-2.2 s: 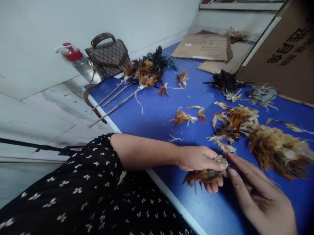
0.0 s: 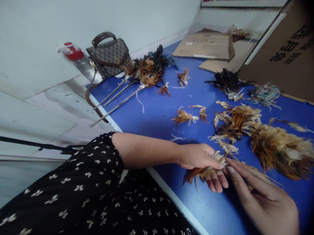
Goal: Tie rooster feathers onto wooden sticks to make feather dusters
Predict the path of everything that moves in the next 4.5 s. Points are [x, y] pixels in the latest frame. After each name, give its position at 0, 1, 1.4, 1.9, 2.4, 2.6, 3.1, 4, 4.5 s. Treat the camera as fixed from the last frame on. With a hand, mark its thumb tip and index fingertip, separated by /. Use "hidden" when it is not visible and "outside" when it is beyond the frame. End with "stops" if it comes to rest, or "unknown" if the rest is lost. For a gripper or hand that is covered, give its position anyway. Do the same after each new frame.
small bunch of brown feathers: [206, 171] [205, 173] [205, 173] [204, 174] [205, 173] [206, 171] [202, 176] [201, 177] [204, 176]
left hand: [227, 173]/[226, 178] [232, 183]/[225, 180] [230, 185]/[224, 180] [232, 184]/[227, 184] [227, 172]/[224, 180] [228, 171]/[224, 183] [228, 193]/[226, 186] [232, 188]/[226, 187] [229, 176]/[225, 183]
right hand: [231, 173]/[226, 165] [230, 173]/[225, 164] [231, 173]/[226, 163] [240, 170]/[238, 165] unknown

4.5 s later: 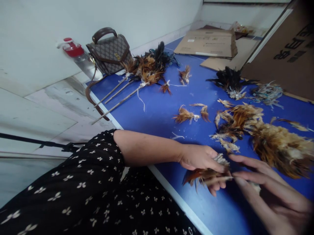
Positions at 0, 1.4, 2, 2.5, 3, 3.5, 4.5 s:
left hand: [231, 174]/[226, 181] [227, 192]/[222, 186] [241, 192]/[228, 197] [239, 196]/[228, 203] [239, 181]/[230, 185] [238, 173]/[229, 174] [238, 199]/[222, 187]
right hand: [235, 180]/[232, 175] [227, 174]/[218, 160] [231, 185]/[228, 165] [230, 181]/[226, 178] [230, 172]/[229, 169] [232, 170]/[235, 155] [228, 169]/[226, 161]

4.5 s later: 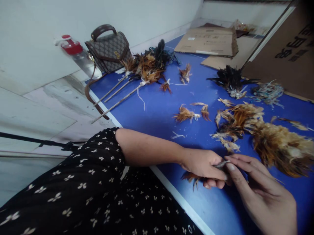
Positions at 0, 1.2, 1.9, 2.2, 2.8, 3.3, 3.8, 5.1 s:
small bunch of brown feathers: [205, 174] [207, 171] [208, 171] [212, 170] [209, 172] [206, 175] [212, 174] [235, 166]
left hand: [238, 198]/[223, 185] [246, 181]/[227, 173] [244, 181]/[227, 176] [240, 168]/[230, 173] [238, 171]/[228, 175] [249, 188]/[230, 183] [246, 184]/[235, 189] [249, 172]/[234, 178]
right hand: [229, 168]/[227, 161] [234, 173]/[234, 170] [234, 169]/[235, 161] [236, 169]/[237, 154] [231, 171]/[228, 157] [235, 169]/[230, 172] [252, 166]/[247, 158] [239, 169]/[229, 175]

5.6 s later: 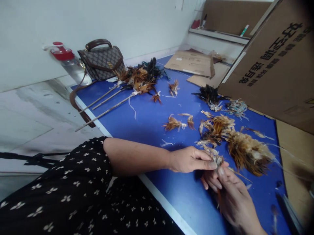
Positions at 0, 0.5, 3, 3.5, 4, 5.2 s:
small bunch of brown feathers: [215, 164] [211, 162] [200, 167] [197, 156] [197, 161] [202, 165]
long white tying string: hidden hidden [228, 173] [226, 173] [224, 174] [245, 173]
left hand: [220, 168]/[216, 179] [222, 163]/[215, 168] [222, 162]/[216, 166] [213, 150]/[212, 154] [216, 160]/[213, 163] [220, 169]/[205, 174]
right hand: [221, 167]/[214, 182] [215, 171]/[209, 184] [232, 173]/[225, 165] unknown

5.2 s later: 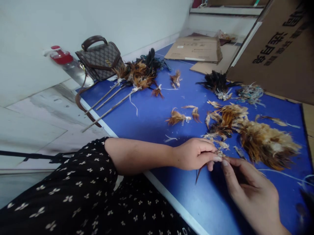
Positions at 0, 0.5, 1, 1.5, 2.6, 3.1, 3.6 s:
small bunch of brown feathers: [210, 160] [203, 152] [208, 164] [204, 167] [209, 170] [205, 170] [204, 170]
long white tying string: [262, 170] [224, 154] [224, 159] [223, 159] [227, 164] [220, 161] [218, 164]
left hand: [231, 165]/[213, 170] [224, 146]/[212, 152] [231, 163]/[215, 170] [232, 167]/[213, 166] [235, 173]/[215, 171] [223, 166]/[211, 170] [215, 167]/[208, 171]
right hand: [223, 164]/[221, 163] [229, 163]/[229, 162] [220, 164]/[218, 163] [224, 168]/[223, 167] [229, 172]/[226, 170] [224, 177]/[220, 174] [222, 179]/[216, 175]

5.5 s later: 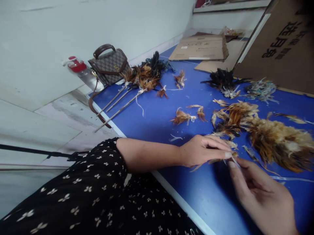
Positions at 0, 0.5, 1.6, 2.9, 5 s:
small bunch of brown feathers: [218, 159] [216, 164] [228, 178] [218, 159] [220, 169]
long white tying string: [235, 163] [232, 165] [229, 180] [228, 162] [233, 157]
left hand: [237, 160]/[233, 158] [236, 163]/[228, 159] [237, 182]/[228, 177] [239, 160]/[226, 155] [239, 169]/[229, 161]

